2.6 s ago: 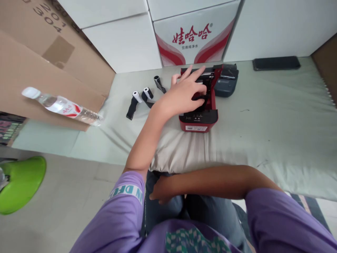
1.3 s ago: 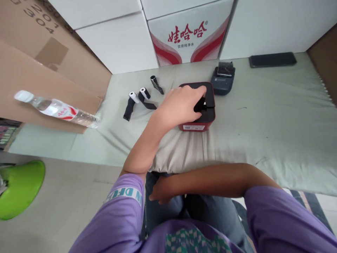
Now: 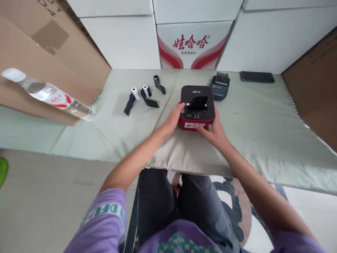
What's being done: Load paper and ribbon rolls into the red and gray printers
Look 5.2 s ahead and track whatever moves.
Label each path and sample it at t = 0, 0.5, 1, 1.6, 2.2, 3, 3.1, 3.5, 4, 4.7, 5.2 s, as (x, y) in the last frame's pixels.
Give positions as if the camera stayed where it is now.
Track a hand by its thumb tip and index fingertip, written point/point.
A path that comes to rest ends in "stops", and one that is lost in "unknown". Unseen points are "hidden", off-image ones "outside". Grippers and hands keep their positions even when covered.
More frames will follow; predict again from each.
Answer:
red printer with black lid: (197, 108) (191, 80) stops
small gray printer: (220, 86) (220, 86) (220, 86) (222, 85) (193, 119) (191, 116) (190, 116) (190, 115) (193, 116) (193, 119) (189, 124)
right hand: (197, 125)/(210, 102) (188, 90)/(197, 70) (209, 76)/(212, 74) (207, 93)/(233, 79) (185, 125)/(206, 100) (206, 105)/(209, 102) (206, 105)/(207, 103) (206, 104)/(205, 105) (204, 103)/(205, 101) (211, 102)/(203, 100) unknown

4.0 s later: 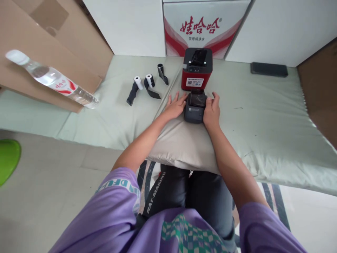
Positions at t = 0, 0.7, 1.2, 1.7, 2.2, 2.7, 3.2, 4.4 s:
white-ended roll with long black strip: hidden hidden hidden hidden (195, 101) (193, 104) (194, 102) (217, 65)
left hand: (185, 103)/(190, 96) (181, 91)/(185, 90) (179, 91)/(189, 96) (178, 95)/(191, 87) (186, 96)/(188, 96) (185, 93)/(186, 95) (184, 102)/(188, 96) (185, 101)/(192, 96)
right hand: (209, 96)/(210, 93) (216, 94)/(208, 92) unknown

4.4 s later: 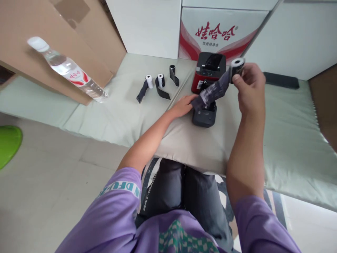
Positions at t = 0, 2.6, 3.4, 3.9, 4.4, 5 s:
black ribbon roll with hollow core: (173, 72) (172, 58) (205, 102) (211, 102) (209, 104) (208, 104)
white-ended roll with long black strip: (236, 69) (173, 84) stops
left hand: (195, 104)/(202, 99) (199, 101)/(200, 95) (201, 97)/(203, 97) (203, 105)/(205, 98) (206, 108)/(207, 98) (203, 109)/(207, 100)
right hand: (230, 77)/(238, 74) (172, 59)/(169, 53) (205, 106)/(201, 95) (221, 93)/(215, 94) (209, 107)/(210, 100) (205, 107)/(210, 100)

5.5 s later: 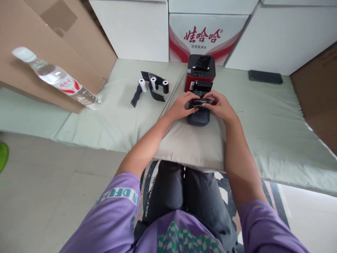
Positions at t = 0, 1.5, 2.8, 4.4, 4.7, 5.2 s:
left hand: (197, 108)/(200, 100) (196, 100)/(198, 95) (199, 107)/(196, 108) (195, 101)/(197, 96) (195, 102)/(197, 96) (188, 93)/(193, 92)

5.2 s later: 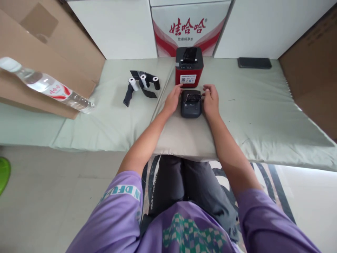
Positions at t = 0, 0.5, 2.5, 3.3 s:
red printer with black lid: (189, 67) (189, 67) (190, 68) (193, 92)
small gray printer: (191, 104) (191, 102) (219, 78) (219, 78)
left hand: (179, 88)/(184, 87) (172, 84)/(180, 87) (186, 65)/(182, 58) (176, 90)/(178, 80)
right hand: (205, 88)/(202, 88) (180, 109)/(202, 91) unknown

